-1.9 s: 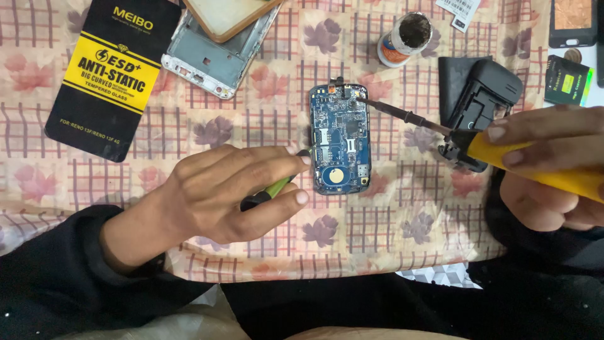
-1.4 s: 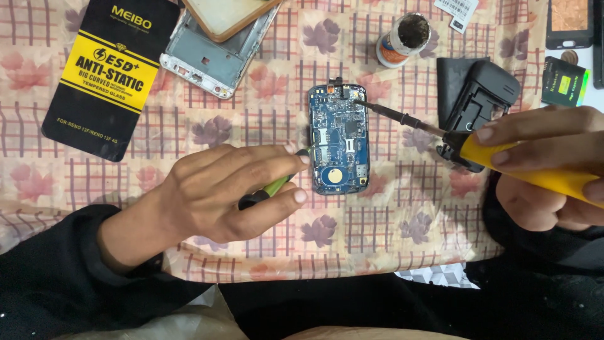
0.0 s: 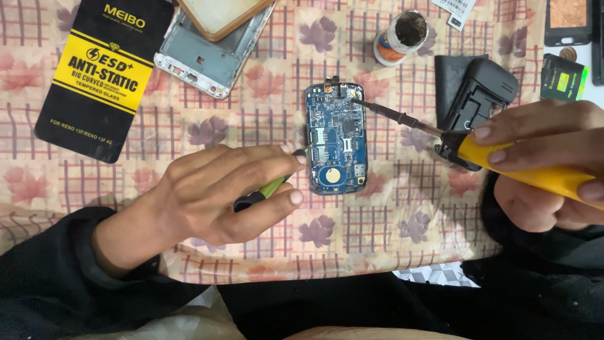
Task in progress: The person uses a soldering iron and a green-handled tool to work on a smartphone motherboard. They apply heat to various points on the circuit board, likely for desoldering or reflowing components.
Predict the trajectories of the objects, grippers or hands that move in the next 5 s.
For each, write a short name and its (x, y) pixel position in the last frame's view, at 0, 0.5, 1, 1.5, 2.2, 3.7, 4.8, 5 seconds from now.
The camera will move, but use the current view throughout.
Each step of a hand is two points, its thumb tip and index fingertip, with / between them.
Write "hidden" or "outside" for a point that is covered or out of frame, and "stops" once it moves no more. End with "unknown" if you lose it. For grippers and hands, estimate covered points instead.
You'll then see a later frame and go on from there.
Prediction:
yellow-handled soldering iron: (471, 149) (477, 149) (474, 152) (466, 158) (480, 161) (483, 228) (471, 220) (471, 222)
left hand: (288, 190)/(294, 187) (286, 187)/(287, 186) (287, 187)/(291, 186) (290, 188)/(289, 187) (295, 188)/(294, 184) (285, 185)/(285, 177) stops
right hand: (525, 177)/(558, 169) (514, 193)/(549, 174) (530, 194)/(515, 176) (493, 194)/(540, 187) (512, 192)/(517, 173) (506, 240)/(529, 234) (563, 306)/(509, 236) (554, 312)/(506, 237)

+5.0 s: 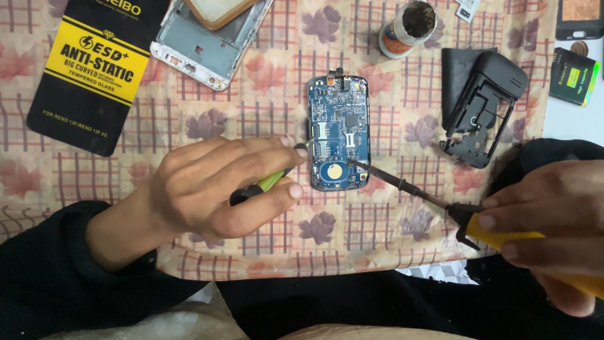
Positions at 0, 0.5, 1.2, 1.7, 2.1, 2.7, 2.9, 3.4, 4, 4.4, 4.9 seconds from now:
yellow-handled soldering iron: (479, 228) (480, 227) (480, 229) (480, 230) (481, 232) (484, 226) (485, 228) (490, 226) (485, 209) (485, 208) (489, 210)
right hand: (563, 326)/(517, 246) (500, 271)/(515, 240) (560, 330)/(516, 249) (559, 327)/(514, 248) (575, 324)/(526, 248) (551, 313)/(529, 246) (547, 306)/(530, 246) (517, 285)/(528, 252) (511, 271)/(524, 240) (524, 279)/(520, 234) (512, 243)/(524, 249)

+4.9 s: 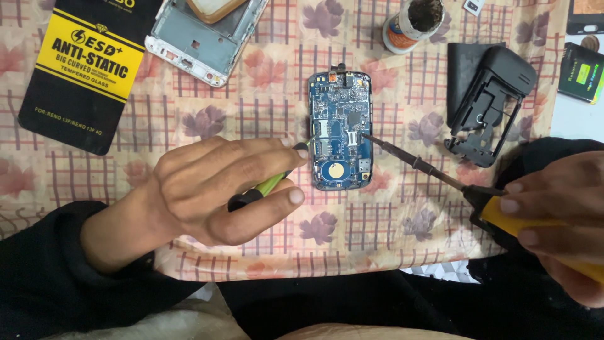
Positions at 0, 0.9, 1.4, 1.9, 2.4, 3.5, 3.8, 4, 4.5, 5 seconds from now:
yellow-handled soldering iron: (494, 211) (492, 215) (492, 219) (490, 214) (490, 212) (486, 182) (486, 182) (484, 179) (487, 188) (491, 185)
right hand: (516, 244)/(529, 251) (528, 288)/(525, 234) (533, 290)/(528, 232) (533, 296)/(531, 238) (550, 304)/(524, 234) (547, 252)/(526, 210) (510, 211)/(517, 201) (530, 250)/(518, 208) (532, 266)/(526, 217) (545, 242)/(529, 214)

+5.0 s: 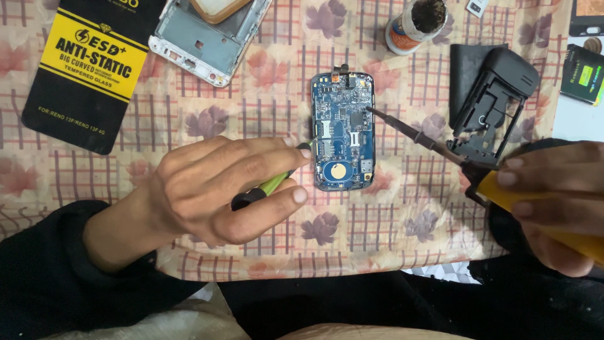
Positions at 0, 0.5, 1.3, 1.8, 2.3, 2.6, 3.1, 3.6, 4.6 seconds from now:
yellow-handled soldering iron: (490, 185) (484, 186) (480, 183) (478, 181) (469, 181) (472, 184) (472, 183) (468, 183) (466, 179)
right hand: (544, 241)/(528, 213) (550, 282)/(522, 216) (529, 265)/(548, 220) (497, 235)/(515, 202) (495, 246)/(536, 223) (490, 245)/(525, 226) (499, 253)/(535, 227) (499, 242)/(540, 222) (504, 251)/(534, 229)

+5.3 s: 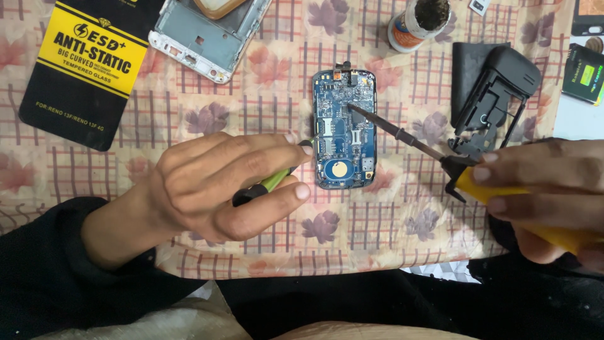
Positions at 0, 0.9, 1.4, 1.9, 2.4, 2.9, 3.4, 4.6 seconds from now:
yellow-handled soldering iron: (468, 181) (467, 190) (464, 191) (465, 192) (457, 190) (466, 210) (477, 232) (472, 238)
right hand: (494, 250)/(517, 215) (516, 273)/(531, 233) (501, 260)/(494, 212) (508, 256)/(498, 211) (527, 262)/(511, 216) (513, 287)/(509, 238) (552, 321)/(514, 242) outside/(512, 263)

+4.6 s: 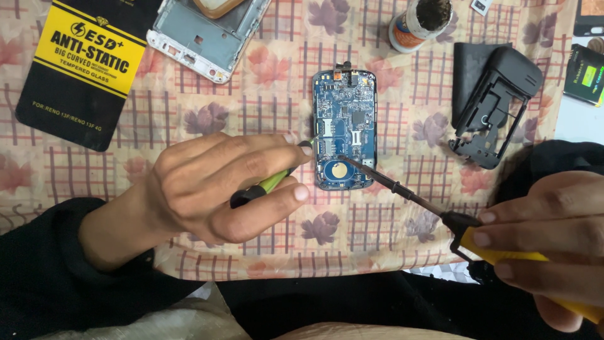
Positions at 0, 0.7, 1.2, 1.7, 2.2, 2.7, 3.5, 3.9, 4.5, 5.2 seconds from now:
left hand: (299, 184)/(298, 180) (298, 177)/(298, 180) (287, 178)/(294, 179) (295, 178)/(295, 177) (296, 174)/(294, 177) (295, 175)/(296, 179) (293, 181)/(292, 184) stops
right hand: outside/(513, 266) (550, 326)/(536, 287) (524, 311)/(525, 277) (508, 280)/(519, 268) (502, 259)/(517, 256) (502, 283)/(509, 258) (509, 292)/(510, 261) (555, 328)/(519, 271) (534, 330)/(520, 272) (500, 292)/(512, 262)

